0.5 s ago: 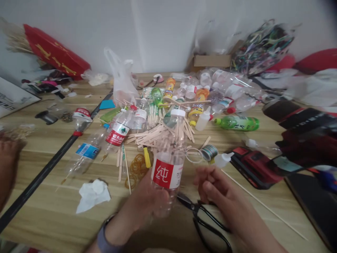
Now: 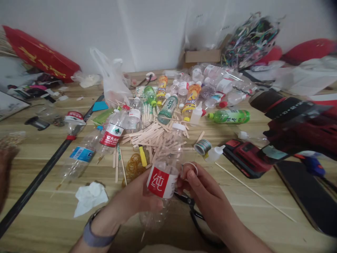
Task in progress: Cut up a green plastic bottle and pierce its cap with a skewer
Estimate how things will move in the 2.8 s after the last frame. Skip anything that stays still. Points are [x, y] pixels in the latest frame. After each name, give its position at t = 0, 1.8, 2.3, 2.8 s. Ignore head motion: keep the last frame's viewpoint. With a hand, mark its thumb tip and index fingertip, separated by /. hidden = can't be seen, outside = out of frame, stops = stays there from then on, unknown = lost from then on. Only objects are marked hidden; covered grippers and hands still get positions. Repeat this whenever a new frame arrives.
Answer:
clear bottle with red-and-white label and skewer spinner: [164, 179] [131, 181] [137, 183] [144, 187]
small white plastic pull ring: [189, 171] hidden hidden [191, 185]
left hand: [167, 205]/[171, 174] [142, 192]/[139, 165] [148, 198]/[145, 172] [156, 203]/[151, 174]

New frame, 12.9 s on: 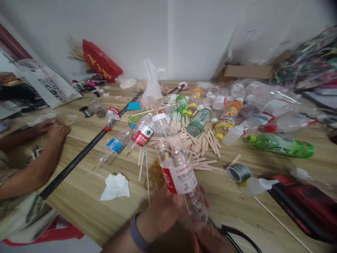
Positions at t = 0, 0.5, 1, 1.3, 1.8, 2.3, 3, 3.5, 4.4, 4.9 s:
clear bottle with red-and-white label and skewer spinner: [179, 174] [192, 184] [192, 192] [177, 182] [166, 177] [175, 182] [169, 178] [162, 173] [168, 177] [168, 180]
small white plastic pull ring: hidden [220, 183] [234, 208] [262, 216] [252, 217] [245, 218] [256, 219] [318, 236] [239, 220] [265, 221]
left hand: [178, 201]/[200, 190] [201, 209]/[197, 192] [197, 219]/[196, 196] [180, 198]/[180, 189] [168, 187]/[167, 181] [180, 196]/[178, 185] [173, 190]/[171, 185] [167, 183]/[165, 182] [172, 187]/[172, 183] [169, 191]/[169, 183]

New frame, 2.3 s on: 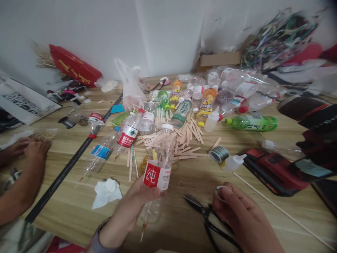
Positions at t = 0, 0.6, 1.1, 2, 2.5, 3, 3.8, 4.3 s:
clear bottle with red-and-white label and skewer spinner: [158, 175] [152, 173] [145, 169] [150, 172] [150, 175] [153, 176] [157, 173] [151, 164]
small white plastic pull ring: [222, 193] [231, 191] [277, 193] [218, 196] [239, 191] [249, 189] [208, 200] [189, 201]
left hand: [163, 187]/[163, 178] [154, 183]/[156, 178] [148, 178]/[150, 177] [152, 180]/[156, 177] [150, 185]/[154, 178] [152, 188]/[157, 179] [159, 186]/[162, 175] [149, 176]/[164, 170]
right hand: [220, 186]/[218, 206] [233, 187]/[232, 206] [274, 180]/[278, 208] [215, 184]/[217, 206] [237, 186]/[241, 206] [251, 185]/[252, 202] [202, 196]/[202, 221] [183, 206]/[192, 228]

